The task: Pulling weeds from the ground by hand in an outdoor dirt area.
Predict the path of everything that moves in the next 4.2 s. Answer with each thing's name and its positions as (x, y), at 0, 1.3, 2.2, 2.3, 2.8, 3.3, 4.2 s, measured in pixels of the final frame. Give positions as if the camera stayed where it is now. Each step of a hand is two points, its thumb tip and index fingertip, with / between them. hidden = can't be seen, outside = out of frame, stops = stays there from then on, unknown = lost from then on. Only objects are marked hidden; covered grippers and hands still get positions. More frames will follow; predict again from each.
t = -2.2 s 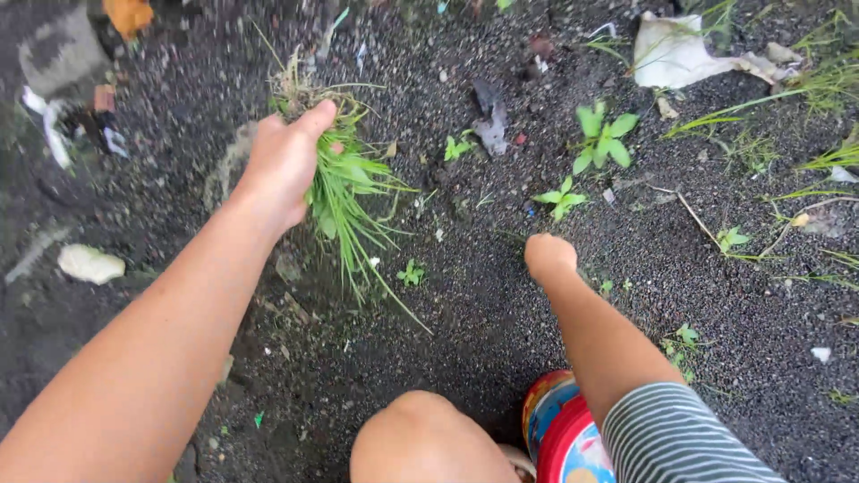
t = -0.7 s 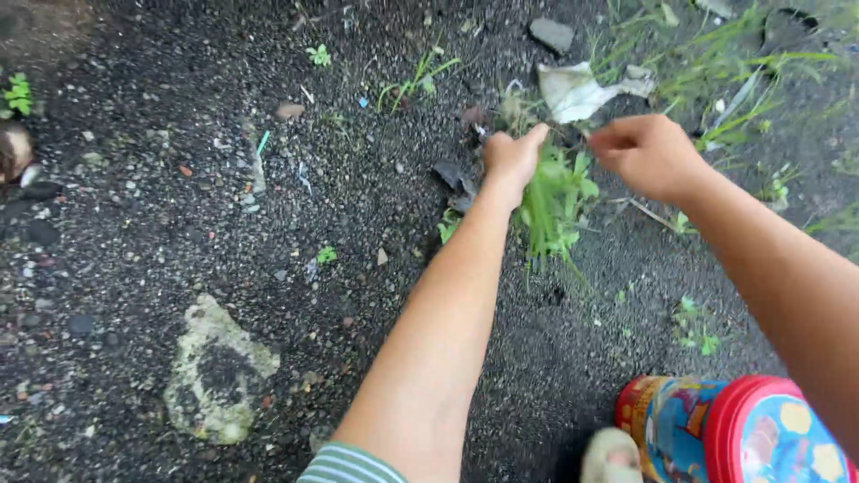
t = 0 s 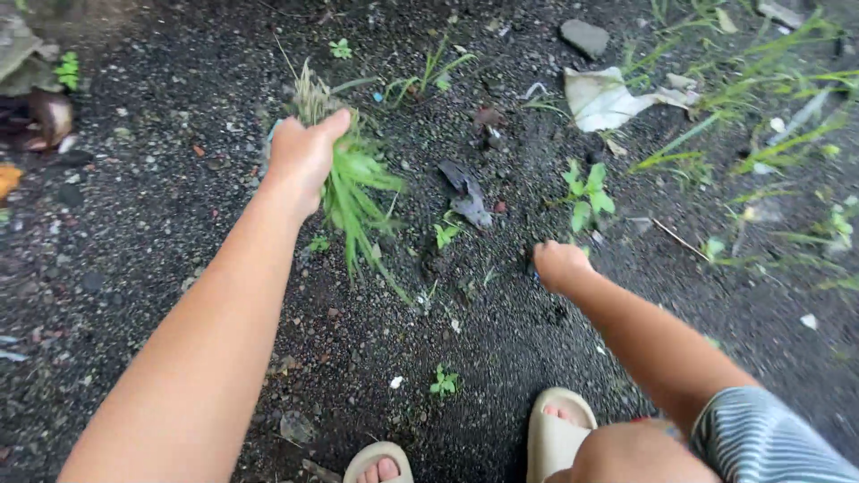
bunch of grass and leafy weeds with roots: (344, 172) (410, 140) (440, 139) (439, 137) (417, 126) (395, 130) (411, 134)
broad-leaved green weed: (587, 195) (613, 213) (638, 179) (647, 172) (611, 254) (596, 260) (610, 227)
left hand: (346, 115)/(337, 129) (430, 91)/(412, 95) (466, 94)/(449, 101) (461, 94)/(448, 102) (440, 80)/(424, 84) (418, 83)/(401, 93) (438, 89)/(416, 94)
right hand: (546, 271)/(539, 259) (556, 206)/(558, 208) (630, 184)/(627, 188) (632, 191)/(632, 190) (562, 258)/(567, 256) (574, 238)/(577, 240) (605, 196)/(604, 202)

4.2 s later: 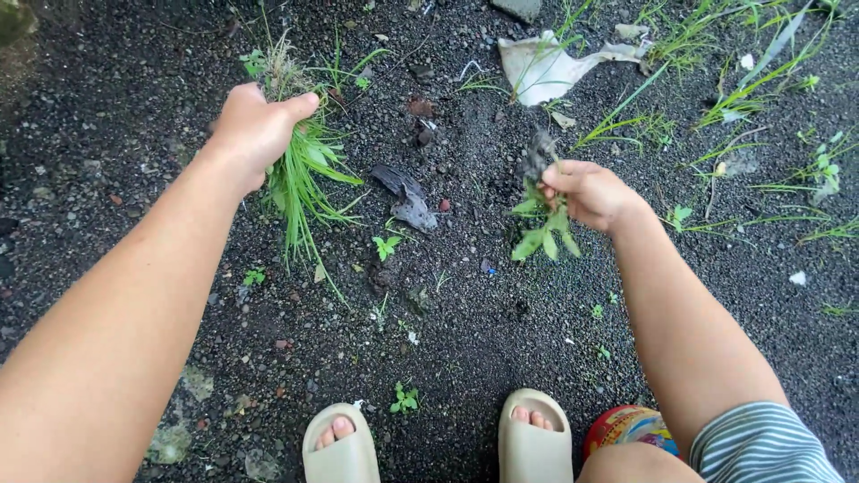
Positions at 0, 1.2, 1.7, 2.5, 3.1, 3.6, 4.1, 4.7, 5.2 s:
bunch of grass and leafy weeds with roots: (299, 154) (399, 125) (312, 89) (163, 176) (205, 170) (213, 167) (212, 168) (230, 161) (226, 169)
broad-leaved green weed: (545, 217) (425, 144) (342, 23) hidden hidden hidden hidden hidden hidden
small leafy seedling: (387, 247) (387, 247) (387, 247) (395, 226) (345, 176) (433, 199) (378, 103) (385, 169) (437, 220)
left hand: (313, 101)/(298, 108) (384, 13)/(420, 39) (292, 11)/(307, 24) (129, 129)/(129, 138) (173, 119)/(174, 125) (184, 122)/(178, 129) (186, 117)/(180, 123) (205, 110)/(202, 114) (205, 122)/(198, 125)
right hand: (547, 178)/(547, 186) (390, 60)/(403, 61) (310, 85)/(292, 57) (394, 254)/(400, 248) (359, 168)/(358, 172) (438, 201)/(440, 204) (398, 143)/(398, 151) (382, 156)/(379, 159) (444, 218)/(450, 223)

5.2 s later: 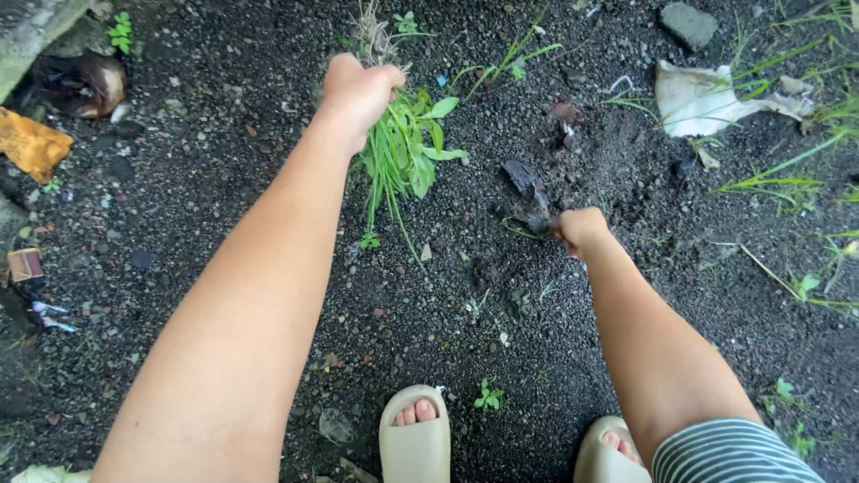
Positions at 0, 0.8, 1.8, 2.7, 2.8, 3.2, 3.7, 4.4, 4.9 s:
bunch of grass and leafy weeds with roots: (396, 131) (457, 102) (342, 108) outside outside (370, 2) (370, 24) (390, 25) (368, 33)
small leafy seedling: (552, 228) (464, 58) hidden hidden hidden hidden hidden hidden hidden
thin grass tuft: (502, 66) (502, 66) (502, 66) (502, 66) (502, 66) (539, 64) (521, 61) outside (616, 86)
left hand: (399, 80)/(382, 80) (458, 35)/(458, 51) (347, 42)/(339, 51) outside outside outside outside outside outside
right hand: (555, 227)/(561, 234) (485, 72)/(478, 53) (586, 97)/(585, 90) (542, 113)/(534, 114) (527, 113)/(520, 113) (503, 107)/(492, 91) (494, 98)/(488, 88) (608, 16)/(612, 5) (585, 124)/(588, 130)

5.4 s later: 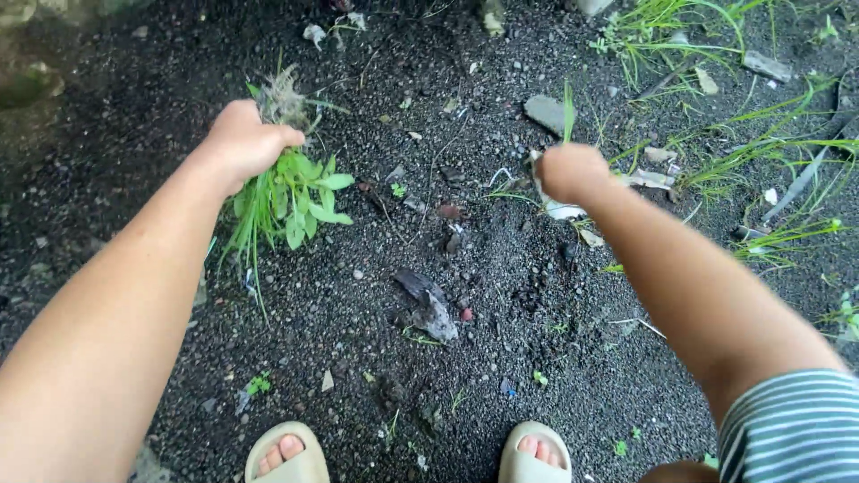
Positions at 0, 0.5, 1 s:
bunch of grass and leafy weeds with roots: (282, 185) (298, 196) (303, 204)
thin grass tuft: (566, 123) (604, 218) (575, 249)
left hand: (298, 138)/(284, 130) (318, 157)/(308, 150) (320, 162)/(312, 155)
right hand: (550, 181)/(551, 180) (545, 216)/(549, 212) (564, 217)/(564, 216)

